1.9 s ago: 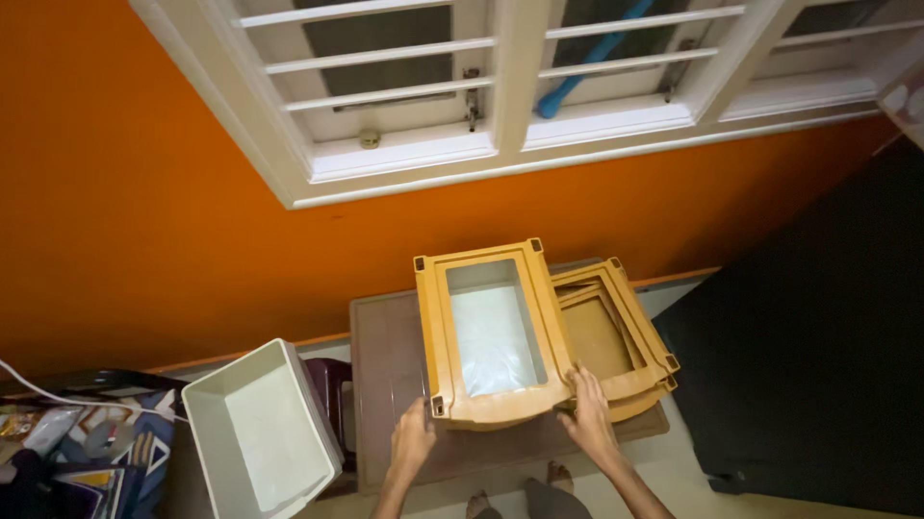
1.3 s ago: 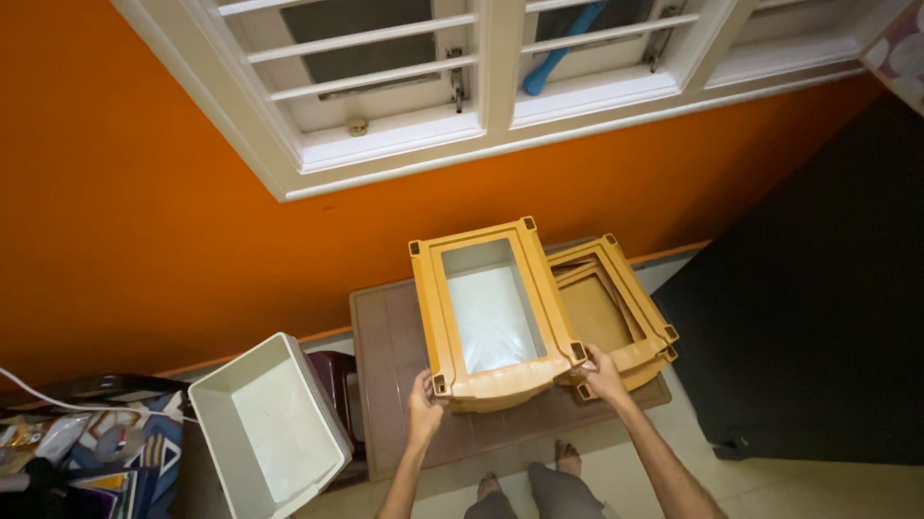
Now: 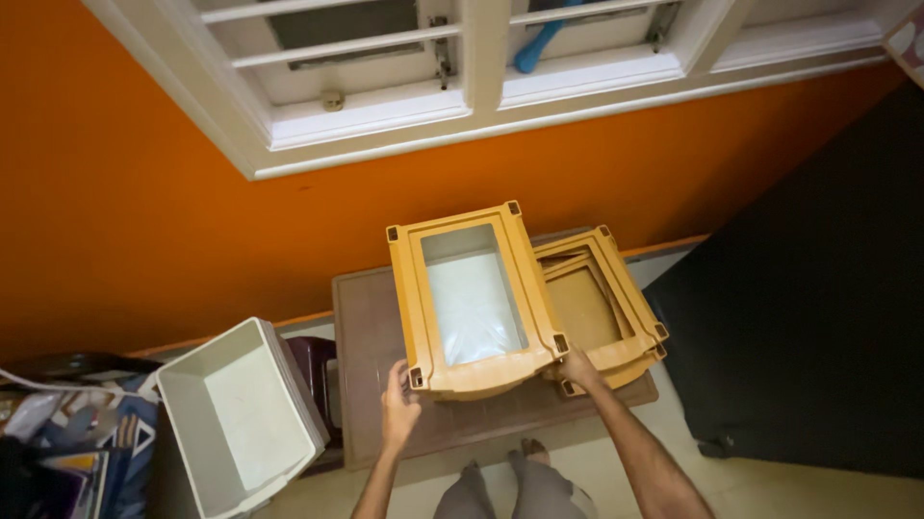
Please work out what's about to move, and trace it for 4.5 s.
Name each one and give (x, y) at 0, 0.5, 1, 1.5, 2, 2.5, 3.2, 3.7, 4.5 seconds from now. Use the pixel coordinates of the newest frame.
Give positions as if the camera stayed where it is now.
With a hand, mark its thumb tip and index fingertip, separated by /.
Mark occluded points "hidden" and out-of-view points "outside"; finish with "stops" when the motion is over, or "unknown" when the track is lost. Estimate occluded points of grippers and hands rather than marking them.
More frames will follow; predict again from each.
right hand: (539, 374)/(539, 351) (545, 362)/(535, 346) (542, 364)/(530, 360) (541, 361)/(534, 353) (535, 375)/(534, 359) (537, 375)/(544, 358) (439, 392)/(438, 367) (473, 388)/(470, 349) (544, 351)/(539, 338)

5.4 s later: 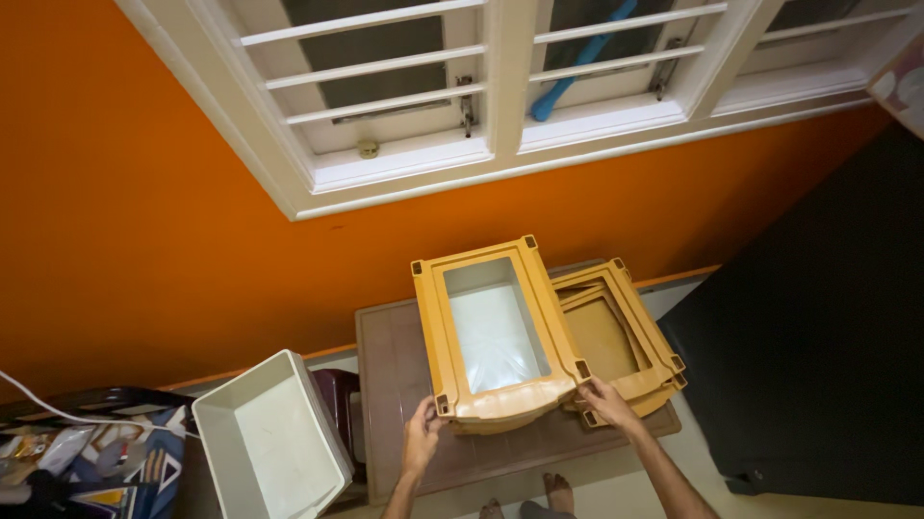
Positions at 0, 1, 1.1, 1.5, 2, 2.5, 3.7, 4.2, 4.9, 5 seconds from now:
yellow plastic rack frame: (495, 330) (441, 336) (441, 334) (445, 334) (452, 344) (448, 346) (446, 342) (444, 345) (452, 373) (453, 370)
white plastic drawer: (494, 332) (443, 337) (445, 332) (449, 334) (459, 340) (455, 341) (451, 337) (447, 341) (452, 369) (455, 365)
yellow plastic drawer rack: (495, 350) (454, 348) (457, 344) (466, 338) (472, 339) (468, 340) (459, 342) (452, 345) (456, 372) (459, 371)
left hand: (441, 418)/(439, 395) (406, 382)/(379, 368) (463, 362)/(433, 344) (509, 355)/(486, 324) (523, 370)/(497, 333) (522, 337)/(510, 303) (520, 358)/(489, 342) (517, 360)/(487, 344) (479, 442)/(475, 409) (457, 441)/(463, 406)
right hand: (571, 381)/(567, 371) (487, 434)/(489, 423) (485, 437)/(487, 416) (523, 407)/(518, 388) (535, 313)/(528, 290) (531, 310)/(530, 296) (525, 314)/(525, 272) (505, 292)/(522, 287) (518, 348)/(529, 356) (519, 364)/(523, 376)

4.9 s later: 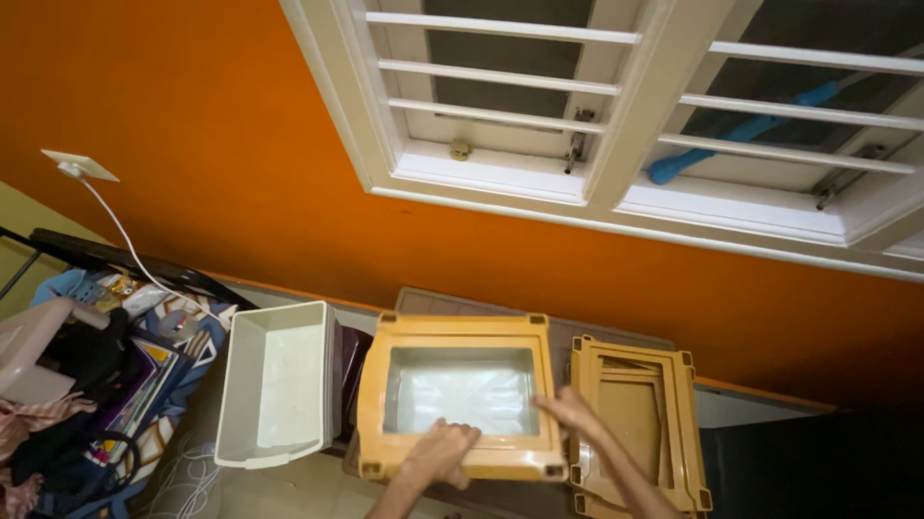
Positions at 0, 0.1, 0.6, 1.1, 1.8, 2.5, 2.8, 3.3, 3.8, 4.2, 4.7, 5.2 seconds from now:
yellow plastic rack frame: (459, 395) (462, 392) (458, 363) (463, 381) (460, 387) (459, 390) (456, 391) (486, 351) (459, 353) (463, 347) (481, 403) (588, 399)
white plastic drawer: (459, 394) (464, 391) (455, 364) (459, 384) (454, 389) (454, 392) (451, 393) (445, 376) stops
yellow plastic drawer rack: (459, 404) (463, 402) (458, 378) (462, 396) (459, 401) (458, 403) (455, 405) (459, 401) (449, 411) stops
left hand: (457, 478)/(467, 443) (438, 464)/(457, 432) (542, 422)/(520, 387) (536, 445)/(531, 424) (537, 456)/(528, 427) (536, 456)/(526, 432) (534, 455)/(527, 430) (561, 412)/(554, 395) (541, 426)/(532, 416) (448, 439)/(455, 438) (392, 441)/(395, 438) (415, 356)/(381, 314)
right hand: (536, 400)/(545, 413) (530, 418)/(530, 430) (495, 447)/(499, 439) (553, 422)/(557, 388) (549, 426)/(546, 400) (547, 423)/(546, 409) (543, 423)/(541, 409) (548, 416)/(547, 392) (564, 389)/(570, 369) (641, 320)/(624, 309) (600, 342)/(593, 332) (752, 472)/(730, 443)

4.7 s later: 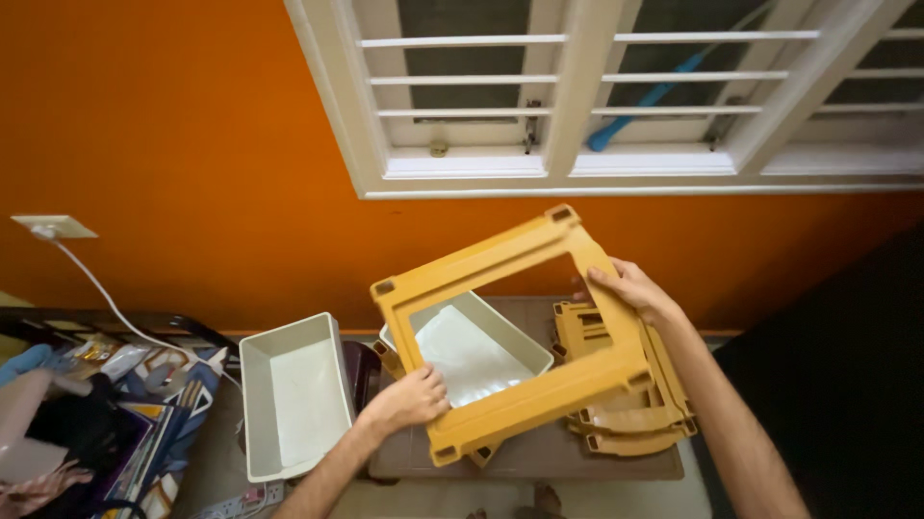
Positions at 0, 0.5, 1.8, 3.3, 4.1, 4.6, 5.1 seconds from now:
yellow plastic rack frame: (508, 334) (589, 309) (637, 360) stops
white plastic drawer: (466, 355) (466, 355) (466, 355) (466, 350) (485, 344) (359, 308) (286, 369)
left hand: (433, 400)/(435, 397) (445, 311)/(411, 282) (595, 407)/(592, 409) (417, 369)/(405, 359) (387, 324)/(364, 313) (290, 384)/(292, 380) (279, 445)/(272, 444)
right hand: (591, 271)/(583, 270) (724, 340)/(705, 327) (685, 408)/(681, 405) (490, 406)/(496, 416) (562, 395)/(562, 386) (442, 285)/(449, 263) (327, 419)/(343, 378)

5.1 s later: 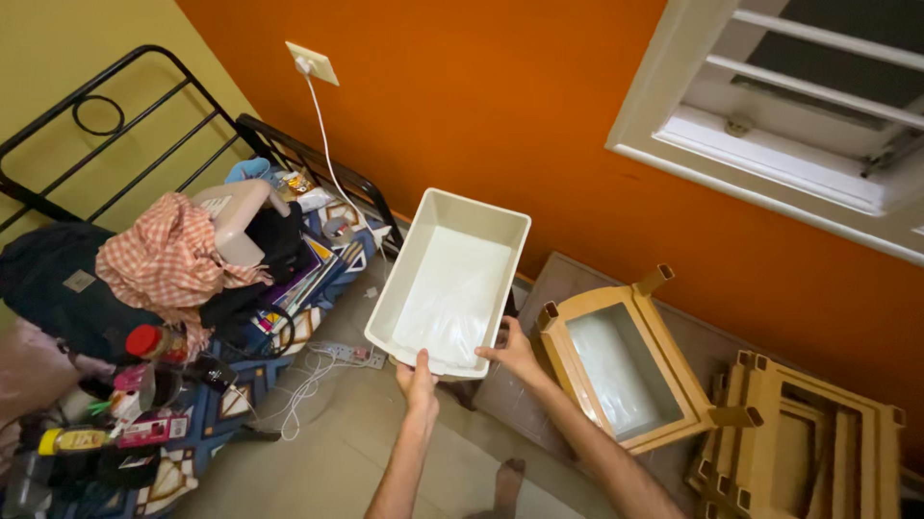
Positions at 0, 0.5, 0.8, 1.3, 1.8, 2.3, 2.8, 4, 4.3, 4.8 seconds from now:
white plastic drawer: (450, 283) (443, 292) (434, 295) (440, 299) (450, 319) stops
yellow plastic drawer rack: (625, 368) (625, 368) (625, 368) (619, 361) (630, 372) (631, 356) (668, 385) (673, 393) (664, 394) (676, 395)
yellow plastic rack post: hidden hidden hidden (619, 458) (617, 466) (721, 430) (675, 490) (743, 497) (737, 499) (790, 500)
left hand: (424, 350)/(415, 344) (429, 348)/(425, 348) (423, 352)/(420, 350) (430, 349)/(421, 354) (549, 337)/(556, 316) (541, 408)/(553, 401) outside/(664, 493) (677, 500)/(690, 462) (664, 491)/(682, 460) (689, 489)/(688, 474)
right hand: (478, 351)/(500, 318) (495, 377)/(516, 348) (530, 393)/(548, 371) (573, 440)/(589, 413) (608, 467)/(615, 465) (711, 439)/(732, 422) (655, 472)/(674, 476) (710, 501)/(727, 478) (700, 496)/(713, 479) (739, 495)/(749, 480)

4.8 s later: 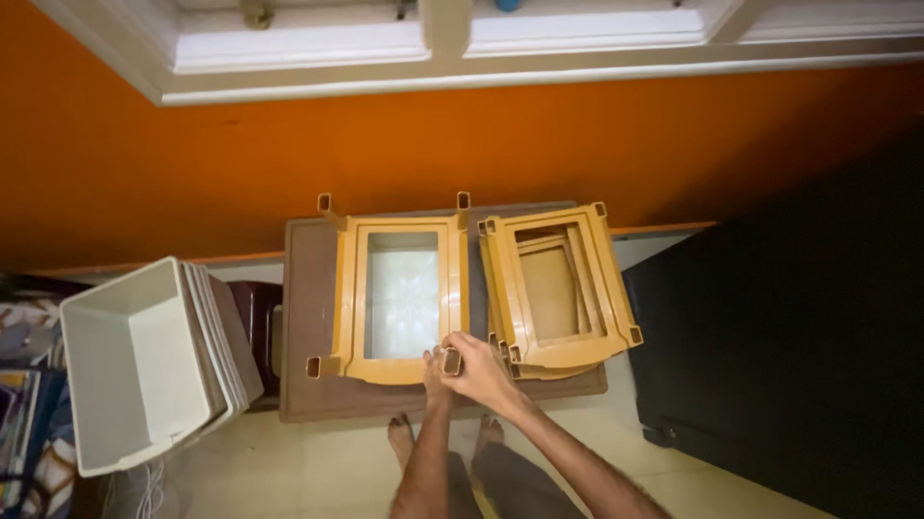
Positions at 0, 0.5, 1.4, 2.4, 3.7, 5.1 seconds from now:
yellow plastic drawer rack: (403, 297) (410, 298) outside outside outside (338, 281)
yellow plastic rack post: (452, 362) (687, 345) hidden hidden hidden hidden
left hand: (467, 363)/(465, 349) (477, 357)/(469, 344) outside outside (346, 393)/(335, 370) (379, 371)/(378, 349)
right hand: (441, 371)/(447, 351) (672, 349)/(754, 316) unknown

